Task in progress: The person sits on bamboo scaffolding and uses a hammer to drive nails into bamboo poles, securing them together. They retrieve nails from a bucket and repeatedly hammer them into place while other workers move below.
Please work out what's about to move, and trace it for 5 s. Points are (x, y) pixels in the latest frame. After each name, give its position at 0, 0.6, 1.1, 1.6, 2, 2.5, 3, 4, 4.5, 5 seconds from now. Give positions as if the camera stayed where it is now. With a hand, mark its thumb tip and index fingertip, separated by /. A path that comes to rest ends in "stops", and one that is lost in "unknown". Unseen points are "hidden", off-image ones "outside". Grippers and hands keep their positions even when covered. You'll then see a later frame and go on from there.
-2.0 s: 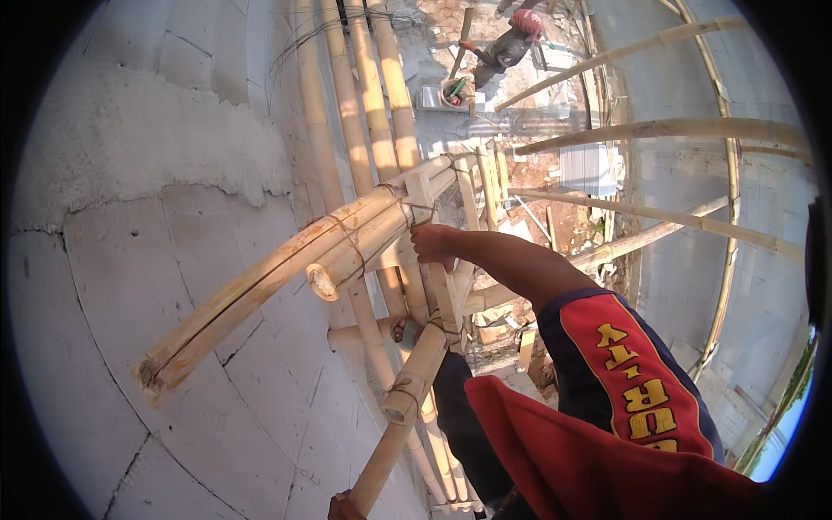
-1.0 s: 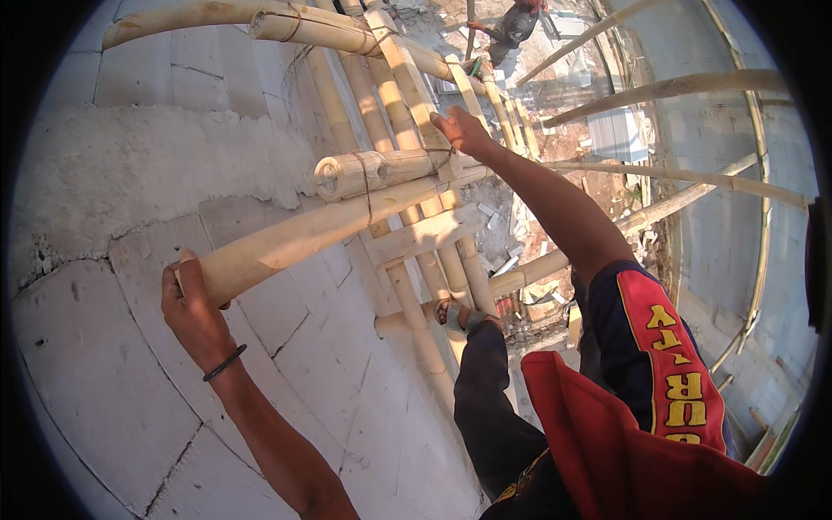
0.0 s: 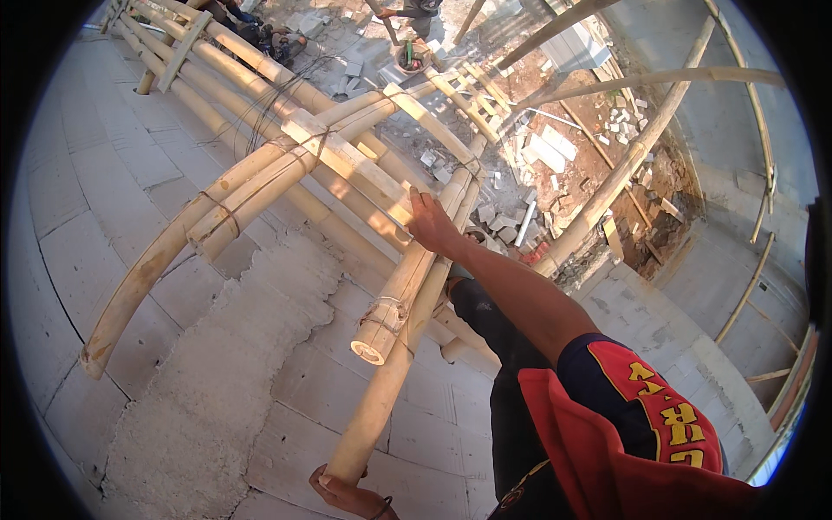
left hand: (318, 477)/(335, 468) (335, 482)/(340, 479) (150, 420)/(178, 427) unknown
right hand: (408, 226)/(413, 191) (415, 220)/(420, 189) (372, 98)/(385, 87) (312, 20)/(329, 20) (294, 8)/(310, 8) outside outside (263, 47)/(280, 41) (327, 65)/(346, 63) (378, 22)/(394, 15)

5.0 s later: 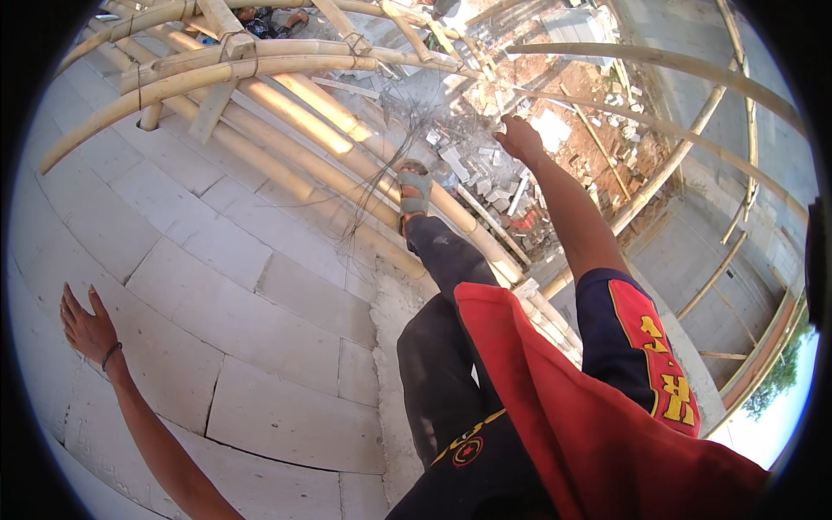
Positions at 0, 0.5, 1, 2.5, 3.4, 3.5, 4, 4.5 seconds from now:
short bamboo pole: hidden hidden hidden (578, 157) (590, 174) (591, 190) (534, 242) (503, 251)
left hand: (86, 284)/(65, 278) (307, 303)/(288, 295) (430, 317)/(413, 311) (517, 276)/(525, 271) (504, 258)/(509, 249) (503, 246)/(507, 235) (534, 239)/(538, 217) (505, 269)/(491, 253)
right hand: (495, 135)/(506, 123) (599, 298)/(607, 291) (532, 194)/(547, 171) (488, 221)/(487, 201) (598, 174)/(615, 158) (595, 187)/(613, 170) (527, 284)/(526, 254) (507, 209)/(486, 207)

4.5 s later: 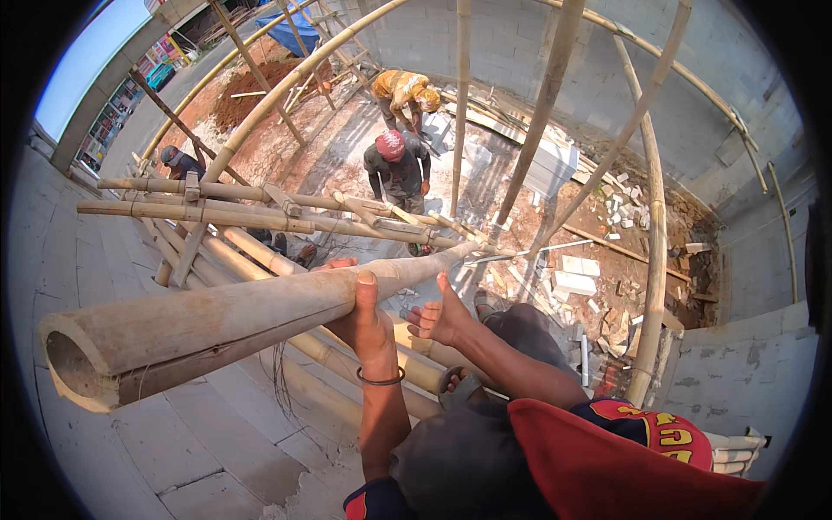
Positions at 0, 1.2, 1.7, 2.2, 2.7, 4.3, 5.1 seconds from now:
short bamboo pole: (383, 277) (343, 247) (212, 317) (214, 312) (285, 302) (301, 318) (292, 314)
left hand: (364, 278)/(334, 265) (424, 453)/(387, 444) (432, 427)/(401, 429) (425, 406)/(406, 403) (388, 339)/(381, 343) (400, 357)/(387, 338) (334, 316)/(330, 279)
right hand: (435, 271)/(421, 293) (329, 250)/(335, 232) (220, 350)/(211, 295) (230, 346)/(232, 308) (400, 303)/(399, 291) (469, 354)/(476, 341) (482, 313)/(483, 307)

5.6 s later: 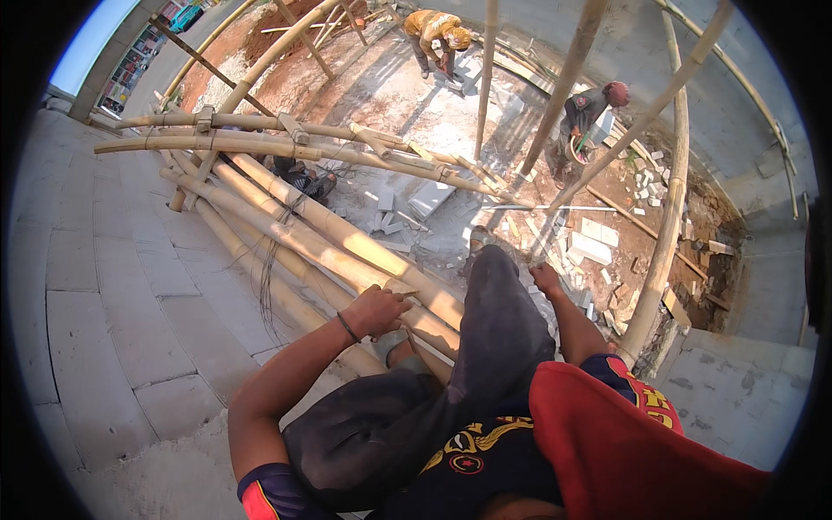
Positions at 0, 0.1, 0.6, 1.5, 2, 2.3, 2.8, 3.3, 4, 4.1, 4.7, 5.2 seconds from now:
short wooden plank: hidden hidden hidden hidden hidden hidden hidden hidden (371, 315) (355, 323) (349, 324) (346, 330)
pink bucket of tools and nails: (580, 148) (580, 148) (580, 148) (580, 148) (580, 148) (580, 148) (580, 148) (580, 148) (580, 148) (580, 148) (466, 214) (475, 196)
left hand: (400, 327)/(405, 305) (408, 345)/(414, 326) (389, 335)/(394, 322) (386, 336)/(391, 323) (369, 297)/(373, 279) (370, 300)/(374, 280) (356, 317)/(359, 301) (346, 316)/(344, 303) (368, 335)/(347, 306) (354, 349)/(331, 327) (345, 353)/(314, 342) (319, 371)/(295, 360)
right hand: (529, 266)/(537, 270) (539, 279)/(546, 286) (528, 287)/(535, 292) (521, 286)/(526, 291) (480, 211)/(487, 202) (405, 167)/(418, 150) (526, 255)/(544, 248) (517, 230)/(524, 236) (391, 303)/(393, 309) (397, 289)/(401, 286) (501, 224)/(507, 228) (506, 216)/(512, 221)

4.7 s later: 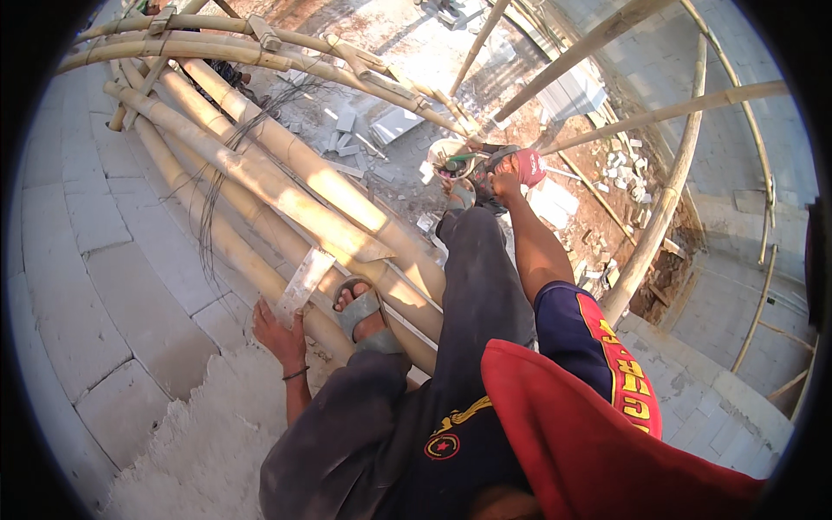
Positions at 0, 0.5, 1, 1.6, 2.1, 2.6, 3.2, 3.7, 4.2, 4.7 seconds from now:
pink bucket of tools and nails: (451, 160) (465, 147) (466, 150) (458, 153) (445, 136) (156, 302) (217, 234) (209, 234) stops
left hand: (298, 312)/(262, 298) (275, 351)/(244, 332) (278, 383)/(254, 368) (292, 351)/(267, 334) (316, 299)/(289, 285) (288, 315)/(288, 297) (229, 309)/(219, 295) (304, 301)/(290, 293) (255, 301)/(223, 282) (262, 283)/(250, 277)
right hand: (484, 178)/(489, 183) (492, 171)/(496, 177) (501, 169)/(502, 178) (500, 121)/(489, 127) (501, 33)/(485, 59) unknown

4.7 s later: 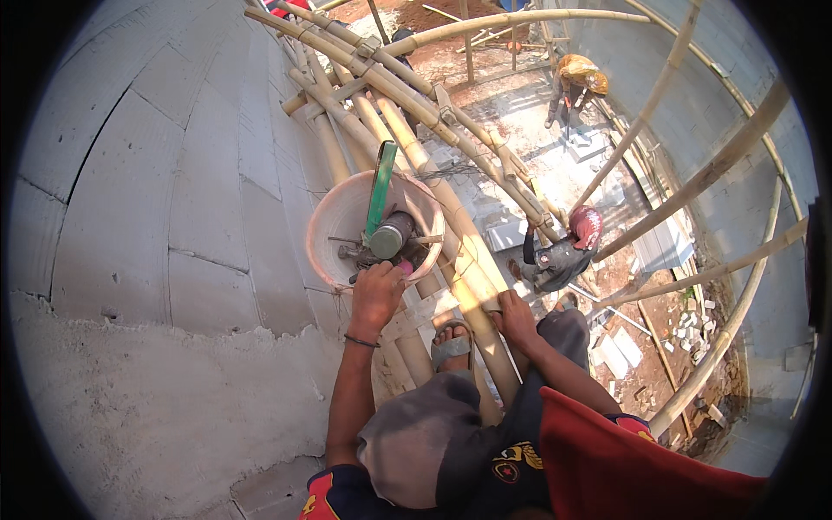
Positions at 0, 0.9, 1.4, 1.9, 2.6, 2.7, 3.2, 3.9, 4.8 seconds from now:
left hand: (407, 286)/(402, 277) (401, 251)/(384, 214) (428, 298)/(431, 250) unknown
right hand: (494, 315)/(500, 300) (482, 308)/(496, 283) (485, 309)/(496, 290) stops

